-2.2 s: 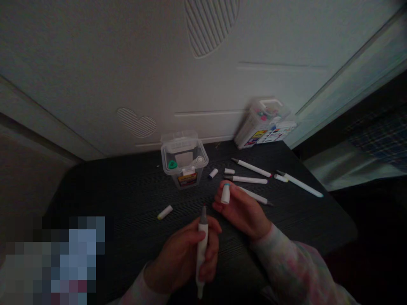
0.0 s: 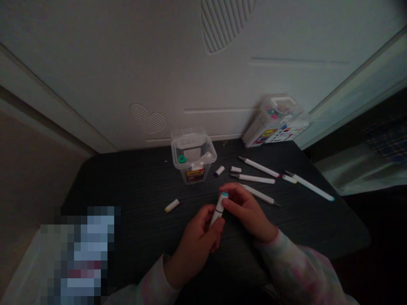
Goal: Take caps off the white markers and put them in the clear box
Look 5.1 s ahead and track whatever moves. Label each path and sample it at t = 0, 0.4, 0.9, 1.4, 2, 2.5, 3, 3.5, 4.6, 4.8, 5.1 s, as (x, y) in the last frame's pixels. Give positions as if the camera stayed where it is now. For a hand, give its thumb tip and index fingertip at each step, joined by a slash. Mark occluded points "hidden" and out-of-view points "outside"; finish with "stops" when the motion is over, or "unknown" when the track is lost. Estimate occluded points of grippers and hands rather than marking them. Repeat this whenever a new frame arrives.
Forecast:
white dual-tip marker: (214, 223) (212, 223) (209, 232) (204, 239) (196, 248) (176, 241) (176, 235) (169, 224) (168, 217) (161, 211) (156, 207)
white cap with blue end: (222, 202) (219, 203) (213, 202) (200, 211) (190, 217) (159, 216) (159, 210) (147, 204) (157, 187) (144, 190) (128, 198)
white cap with yellow end: (172, 205) (172, 205) (172, 205) (172, 205) (172, 205) (177, 205) (181, 206) (185, 206) (205, 200) (204, 205) (195, 213)
left hand: (224, 218)/(224, 216) (223, 218)/(225, 219) (212, 207)/(218, 226) (197, 198)/(210, 227) (190, 204)/(200, 239) (159, 200)/(175, 231) (156, 194)/(175, 227) (146, 192)/(163, 212) (156, 188)/(166, 190) (142, 189)/(152, 192) (131, 191)/(139, 202)
right hand: (222, 202)/(219, 192) (222, 210)/(213, 191) (218, 207)/(209, 193) (208, 223)/(195, 197) (209, 207)/(199, 196) (181, 219)/(170, 207) (182, 219)/(178, 216) (185, 212)/(181, 209) (205, 197)/(200, 192) (202, 204)/(203, 195) (195, 216)/(200, 204)

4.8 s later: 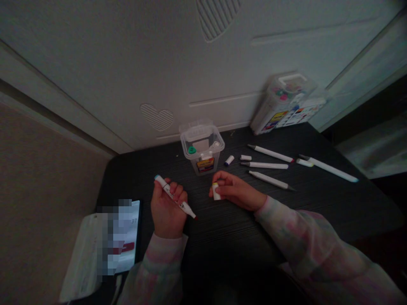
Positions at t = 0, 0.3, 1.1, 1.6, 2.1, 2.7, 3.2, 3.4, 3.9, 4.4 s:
white dual-tip marker: (177, 199) (173, 196) (173, 197) (175, 200) (181, 203) (181, 200) (189, 208) (189, 208) (188, 208) (206, 220)
white cap with blue end: (160, 181) (148, 189) (147, 193) (147, 195) (159, 186) (158, 186) (174, 185) (173, 186) (171, 187) (211, 216)
white cap with yellow end: (216, 191) (208, 199) (201, 200) (200, 202) (201, 215) (202, 210) (203, 227) (204, 228) (204, 227) hidden
left hand: (159, 181)/(167, 183) (150, 183)/(158, 192) (153, 184)/(160, 197) (160, 183)/(160, 202) (172, 181)/(167, 197) (151, 182)/(168, 193) (169, 179)/(179, 195) (169, 181)/(179, 197) (168, 181)/(178, 198) (224, 220)/(215, 231)
right hand: (214, 191)/(214, 183) (208, 202)/(212, 191) (202, 204)/(211, 201) (202, 211)/(199, 205) (199, 230)/(202, 219) (199, 227)/(196, 211) (203, 250)/(201, 220) (204, 251)/(202, 220) (205, 252)/(208, 220) (202, 210)/(203, 208)

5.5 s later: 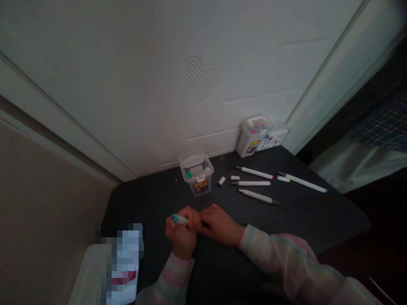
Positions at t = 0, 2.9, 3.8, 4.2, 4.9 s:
white dual-tip marker: (185, 221) (207, 175) (251, 134) (238, 139) (236, 142)
white cap with blue end: (177, 219) hidden (215, 148) (210, 153) (211, 156)
white cap with yellow end: hidden (251, 150) (283, 120) (264, 124) (261, 126)
left hand: (170, 217)/(190, 233) (200, 185)/(201, 165) (206, 172)/(207, 168) (207, 173)/(211, 172) (211, 182)/(215, 184)

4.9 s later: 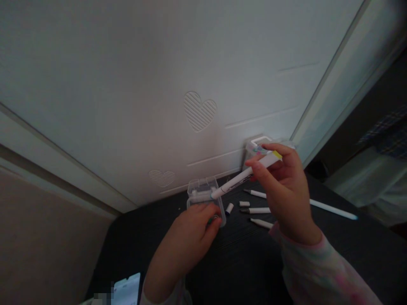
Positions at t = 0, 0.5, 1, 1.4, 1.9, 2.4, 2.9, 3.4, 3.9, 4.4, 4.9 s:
white dual-tip marker: (245, 176) (226, 185) (205, 190) (206, 195) (200, 200) (195, 201) (196, 203) (196, 205) (199, 208) (200, 209) (196, 205)
white cap with yellow end: (272, 158) (246, 169) (211, 189) (212, 193) (203, 197) (193, 197) (194, 199) (194, 200) (194, 200) (196, 199) (193, 197)
left hand: (220, 220)/(224, 221) (216, 215)/(218, 223) (200, 210)/(204, 214) (198, 206)/(203, 194) (196, 210)/(200, 195) (192, 206)/(196, 197) (191, 209)/(196, 206) (198, 207)/(194, 191) (205, 225)/(195, 186) (207, 226)/(203, 187) (206, 219)/(200, 186)
right hand: (252, 165)/(262, 147) (234, 178)/(235, 153) (211, 195)/(202, 186) (208, 199)/(201, 192) (205, 202)/(198, 201) (207, 208)/(193, 204) (214, 200)/(204, 200) (260, 171)/(258, 170) (281, 162)/(286, 163) (296, 150)/(290, 161) (276, 158)/(276, 161)

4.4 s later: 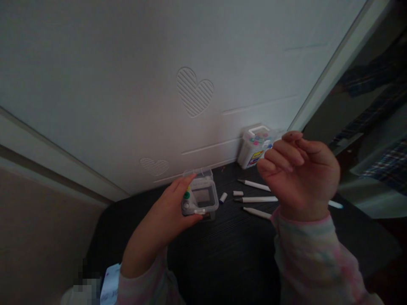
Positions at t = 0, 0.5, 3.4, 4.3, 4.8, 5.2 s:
white dual-tip marker: (193, 197) (189, 194) (185, 188) (185, 188) (185, 188) hidden
white cap with yellow end: (189, 188) (186, 186) (181, 180) stops
right hand: (297, 136)/(289, 147) (275, 144)/(275, 147) (262, 229)/(253, 215) (311, 217)/(313, 224) (296, 220)/(307, 236) (293, 228)/(306, 243)

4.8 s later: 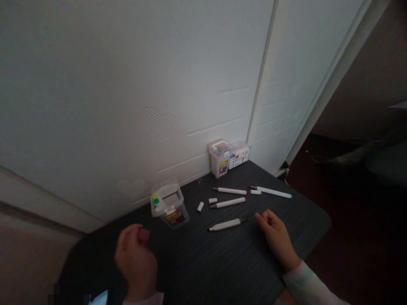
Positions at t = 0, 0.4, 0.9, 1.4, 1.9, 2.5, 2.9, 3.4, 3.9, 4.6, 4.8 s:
white dual-tip marker: (162, 205) hidden hidden hidden hidden (163, 197) stops
white cap with yellow end: (155, 197) (155, 197) (155, 197) (155, 197) (155, 197) (155, 189) stops
open clear plastic box: (170, 207) (170, 207) (170, 207) (170, 207) (170, 207) (169, 198) stops
white dual-tip marker: (226, 225) (226, 225) (226, 225) (226, 225) (226, 225) (226, 225) (226, 225) (226, 225) (228, 223) (218, 230) (218, 230)
right hand: (256, 215)/(266, 227) (255, 222)/(267, 233) (255, 220)/(265, 230) (258, 218)/(266, 230) (257, 223)/(266, 233) (252, 221)/(261, 231) (251, 220)/(261, 230) (250, 219)/(259, 229) (253, 217)/(256, 223) (257, 199)/(254, 194) (257, 199)/(253, 195)

